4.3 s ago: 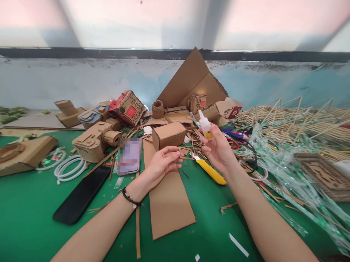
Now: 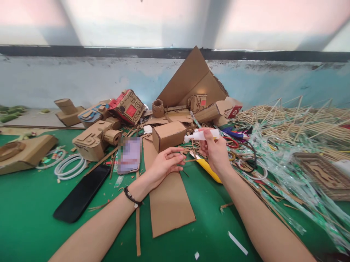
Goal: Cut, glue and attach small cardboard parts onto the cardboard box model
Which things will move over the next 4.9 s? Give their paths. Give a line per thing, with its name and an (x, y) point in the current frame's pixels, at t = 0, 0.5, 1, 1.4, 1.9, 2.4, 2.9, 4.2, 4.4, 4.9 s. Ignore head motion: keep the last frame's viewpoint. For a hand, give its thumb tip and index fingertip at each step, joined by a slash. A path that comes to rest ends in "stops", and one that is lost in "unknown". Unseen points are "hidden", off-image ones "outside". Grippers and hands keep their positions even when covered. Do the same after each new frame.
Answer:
small white glue bottle: (202, 135) (198, 139) (200, 142) (200, 142) (200, 142) (201, 141) (203, 140) (206, 138) stops
left hand: (186, 157)/(185, 151) (181, 151)/(180, 145) (187, 159)/(185, 152) (188, 160)/(186, 153) (187, 159)/(186, 152) (187, 158)/(186, 151) (185, 157)/(185, 150) (184, 154)/(184, 148) (184, 154)/(183, 148) (182, 152)/(181, 145)
right hand: (203, 130)/(198, 132) (193, 137)/(193, 140) (198, 134)/(206, 149) (198, 135)/(205, 150) (199, 134)/(205, 150) (200, 133)/(204, 149) (202, 132)/(210, 149) (206, 130)/(210, 146) stops

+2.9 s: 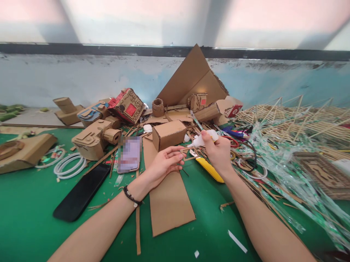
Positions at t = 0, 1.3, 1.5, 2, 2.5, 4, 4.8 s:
small white glue bottle: (203, 139) (207, 137) (208, 136) (209, 136) (210, 136) (216, 135) (215, 138)
thin bent cardboard strip: (184, 154) (182, 152) (182, 152) (181, 151) (178, 148) (183, 153) (183, 153)
left hand: (186, 156)/(185, 150) (184, 153)/(184, 147) (184, 153)/(184, 147) (182, 151)/(182, 145) (180, 149)/(178, 142) (184, 154)/(184, 148) (184, 154)/(184, 148)
right hand: (203, 131)/(210, 148) (206, 129)/(210, 145) (207, 129)/(210, 144) (209, 128)/(211, 143) (210, 129)/(205, 137) (214, 124)/(216, 129) (226, 120)/(212, 136)

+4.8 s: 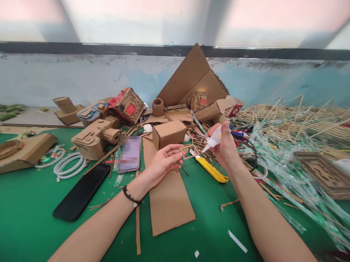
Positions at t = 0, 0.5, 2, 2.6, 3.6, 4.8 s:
right hand: (227, 120)/(212, 135) (231, 121)/(211, 134) (214, 125)/(203, 128) (211, 126)/(210, 140) stops

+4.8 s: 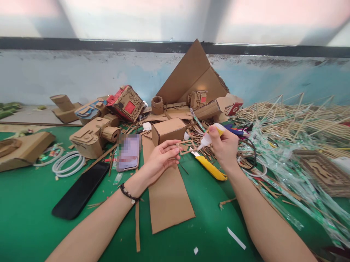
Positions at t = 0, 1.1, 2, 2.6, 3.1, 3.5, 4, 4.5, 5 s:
small white glue bottle: (211, 135) (188, 160) stops
thin bent cardboard strip: (180, 148) (179, 140) (180, 140) (179, 141) (176, 137) (176, 137) (176, 140) (178, 143) (177, 138)
left hand: (182, 149)/(181, 143) (171, 149)/(173, 139) (172, 148)/(174, 139) (173, 150)/(175, 142) (169, 145)/(172, 135) (169, 143)/(172, 134) (172, 146)/(175, 137) (176, 149)/(179, 140) (171, 141)/(172, 133)
right hand: (211, 126)/(209, 140) (201, 127)/(188, 140) (204, 126)/(190, 147) (198, 127)/(190, 150) (210, 129)/(195, 133) (201, 146)/(184, 143) (189, 151)/(177, 150) (184, 153)/(176, 154) (189, 148)/(181, 148)

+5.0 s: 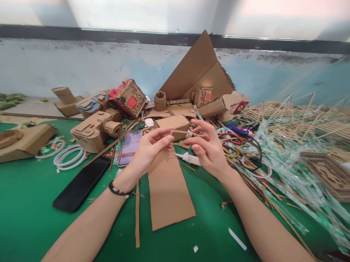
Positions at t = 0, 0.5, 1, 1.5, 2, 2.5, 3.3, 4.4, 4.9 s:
thin bent cardboard strip: (180, 135) (179, 134) (177, 133) (175, 132) (176, 131) (175, 131) (175, 129) (175, 139) (176, 140)
left hand: (174, 137)/(175, 130) (171, 136)/(173, 128) (170, 135)/(171, 127) (167, 132)/(167, 125) (168, 132)/(167, 125) (170, 133)/(167, 126) (169, 133)/(167, 122) (175, 137)/(172, 135) (177, 139)/(173, 137)
right hand: (193, 146)/(184, 145) (199, 148)/(188, 133) (198, 145)/(185, 134) (194, 148)/(180, 138) (197, 145)/(186, 126) (192, 149)/(181, 131) (178, 157)/(170, 135) (188, 153)/(178, 129) (185, 155)/(175, 131)

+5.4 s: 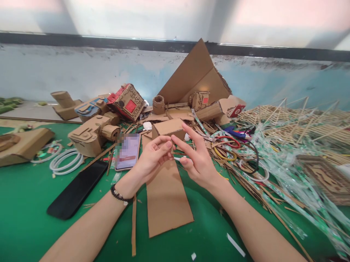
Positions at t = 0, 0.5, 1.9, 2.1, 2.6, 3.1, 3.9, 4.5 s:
thin bent cardboard strip: (172, 145) (172, 144) (184, 135) (184, 136) (182, 138) (180, 140) (176, 135) (173, 134)
left hand: (174, 143)/(173, 142) (170, 138)/(174, 138) (176, 147)/(181, 133) (175, 146)/(180, 135) (174, 143)/(176, 138) (177, 147)/(174, 140) (170, 141)/(166, 134) (168, 139)/(163, 132)
right hand: (182, 161)/(171, 137) (182, 156)/(173, 136) (187, 145)/(180, 136) (188, 145)/(181, 139) (186, 147)/(179, 145) (183, 151)/(177, 149) (181, 157)/(173, 141) (190, 146)/(181, 135)

